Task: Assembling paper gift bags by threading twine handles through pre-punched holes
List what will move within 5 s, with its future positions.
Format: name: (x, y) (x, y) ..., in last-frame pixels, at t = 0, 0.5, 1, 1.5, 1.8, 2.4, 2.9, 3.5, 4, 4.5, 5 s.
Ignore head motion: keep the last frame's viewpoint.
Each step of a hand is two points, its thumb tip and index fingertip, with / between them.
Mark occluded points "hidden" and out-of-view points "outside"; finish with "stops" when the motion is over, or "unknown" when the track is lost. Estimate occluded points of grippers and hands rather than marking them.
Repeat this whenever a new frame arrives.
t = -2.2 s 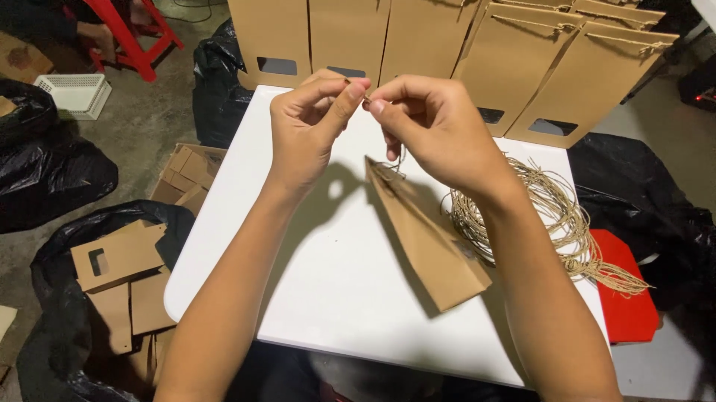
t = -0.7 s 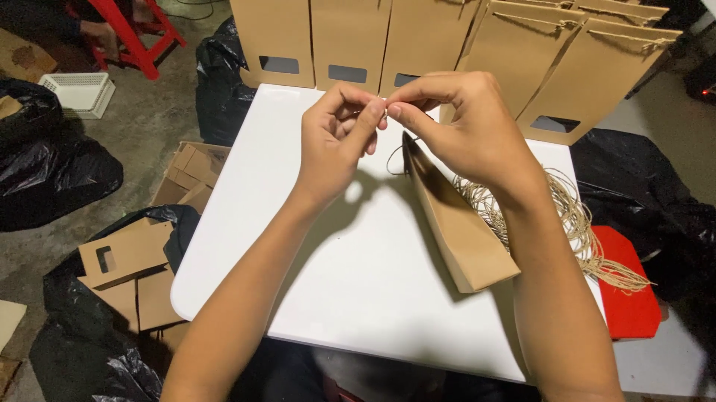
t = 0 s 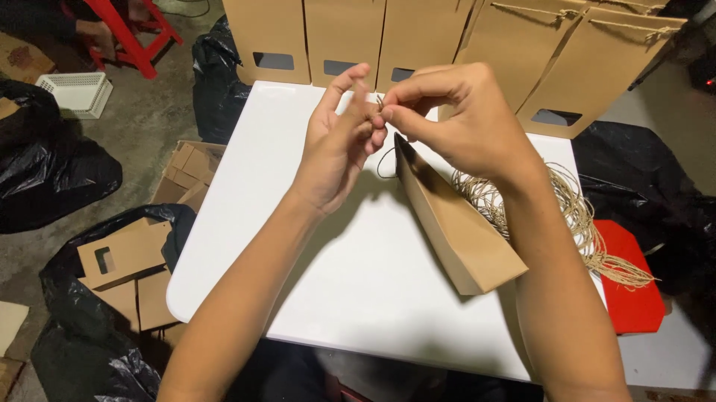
brown paper gift bag with window: (459, 223) (463, 223) (472, 227) (472, 230) (469, 233) (462, 229) (462, 231) (468, 229) stops
twine handle: (380, 105) (389, 109) (395, 113) (393, 103) (382, 100) (380, 100) (382, 105) (387, 115) (385, 126) (388, 117) (402, 123)
left hand: (361, 88)/(368, 71) (383, 111)/(364, 73) (394, 122)/(365, 51) (361, 94)/(365, 74) (374, 102)/(378, 86) (367, 102)/(380, 88) (380, 112)/(387, 104) (384, 118)/(389, 116) (378, 123)/(372, 138) (363, 131)/(361, 147) (404, 127)/(405, 115)
right hand: (386, 110)/(380, 119) (397, 111)/(386, 105) (396, 114)/(401, 116) (405, 107)/(412, 105) (393, 105)/(404, 105) (390, 98)/(402, 100) (392, 99)/(402, 98) (394, 107)/(392, 110) (387, 124)/(399, 129) (398, 111)/(411, 117) (403, 115)/(410, 126)

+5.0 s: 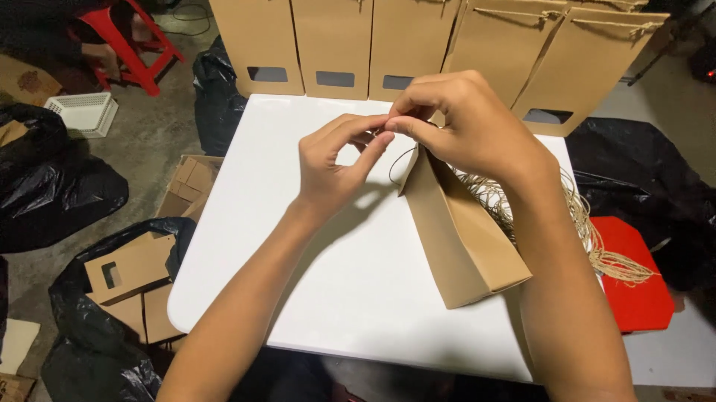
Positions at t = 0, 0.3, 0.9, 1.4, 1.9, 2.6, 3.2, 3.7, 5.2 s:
brown paper gift bag with window: (461, 232) (460, 233) (460, 230) (460, 233) (452, 248) (436, 203) (497, 278) (496, 312) (424, 98)
twine handle: (386, 130) (382, 129) (395, 128) (407, 88) (413, 140) (479, 133) (589, 166) (628, 166) outside
left hand: (389, 134)/(388, 122) (384, 133)/(374, 132) (386, 137)/(379, 140) (394, 149)/(384, 99) (399, 147)/(408, 166) (450, 157)/(433, 167) (586, 213)/(590, 252) (620, 204)/(560, 243) outside/(403, 1)
right hand: (386, 122)/(394, 132) (389, 122)/(397, 131) (402, 120)/(410, 127) (420, 84)/(425, 95) (440, 35)/(436, 48) outside/(591, 13) outside outside outside

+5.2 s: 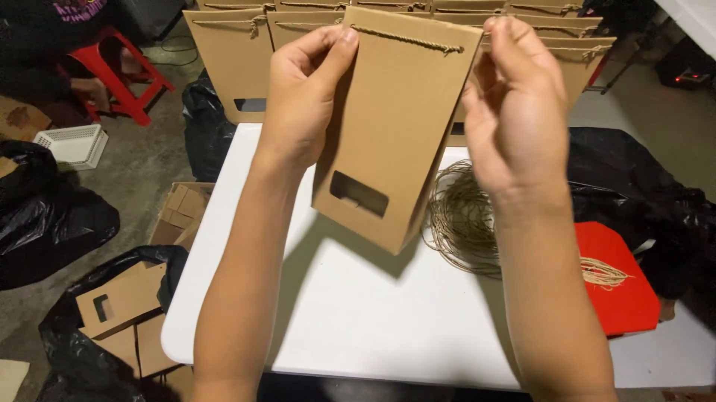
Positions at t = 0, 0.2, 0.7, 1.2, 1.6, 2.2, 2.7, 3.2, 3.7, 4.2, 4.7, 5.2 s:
brown paper gift bag with window: (392, 128) (392, 130) (367, 127) (373, 117) (373, 121) (380, 125) (373, 128) (370, 132) (356, 130) (349, 113) (376, 101) (372, 94)
twine handle: (408, 40) (400, 33) (390, 37) (404, 28) (402, 27) (412, 35) (403, 37) (398, 39) (392, 42) (386, 34) (380, 71) (380, 48)
left hand: (355, 32)/(366, 45) (350, 35)/(362, 47) (336, 26)/(343, 20) (327, 14)/(327, 32) (337, 14)/(341, 1) (350, 17)/(355, 19) (349, 18)/(356, 24) (352, 18)/(359, 21) (343, 17)/(337, 21) (330, 10)/outside (357, 77)/(343, 41) (355, 120)/(328, 89)
right hand: (493, 26)/(491, 38) (481, 32)/(474, 53) (452, 46)/(452, 56) (476, 33)/(467, 44) (466, 32)/(457, 21) (468, 27)/(475, 28) (460, 36)/(448, 32) (435, 46)/(431, 50) (438, 54)/(447, 40) (422, 53)/(449, 61) (382, 122)/(394, 102) (391, 134)/(395, 131)

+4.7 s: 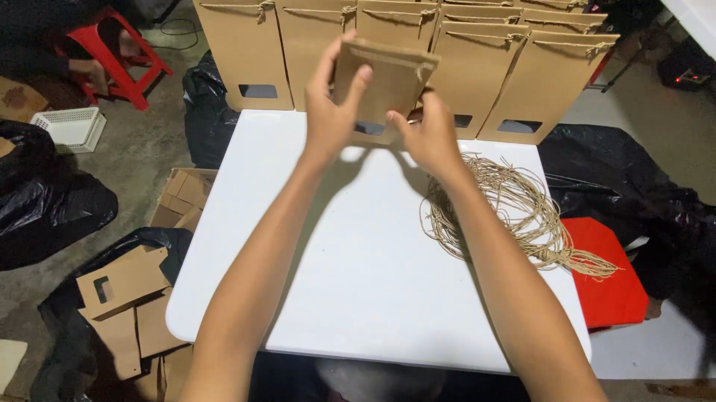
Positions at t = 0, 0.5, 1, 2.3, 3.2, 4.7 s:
twine handle: (389, 63) (391, 40) (391, 40) (391, 40) hidden hidden
left hand: (367, 68)/(355, 31) (361, 110)/(335, 78) (354, 111)/(350, 109) (355, 117)/(352, 113) stops
right hand: (389, 113)/(401, 94) (396, 126)/(401, 122) (405, 128)/(410, 114) (405, 128)/(407, 132) (405, 129)/(404, 131) (402, 133)/(400, 134)

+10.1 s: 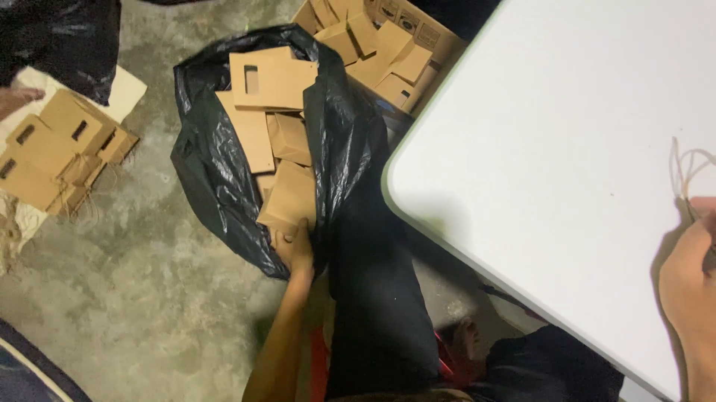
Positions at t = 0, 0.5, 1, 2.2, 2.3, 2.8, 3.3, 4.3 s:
loose twine strands: hidden outside (715, 228) outside outside (683, 309) (682, 303) outside
brown paper bag with punched holes: (291, 195) (280, 162) (495, 104) outside outside outside (645, 141) outside
brown paper bag with punched holes: hidden (321, 188) (514, 52) outside outside outside outside outside
left hand: (302, 219)/(296, 228) (273, 204)/(274, 198) (412, 276)/(351, 131) (642, 344)/(699, 194) (642, 344)/(704, 205) (601, 274)/(558, 210) (553, 225)/(515, 169) outside

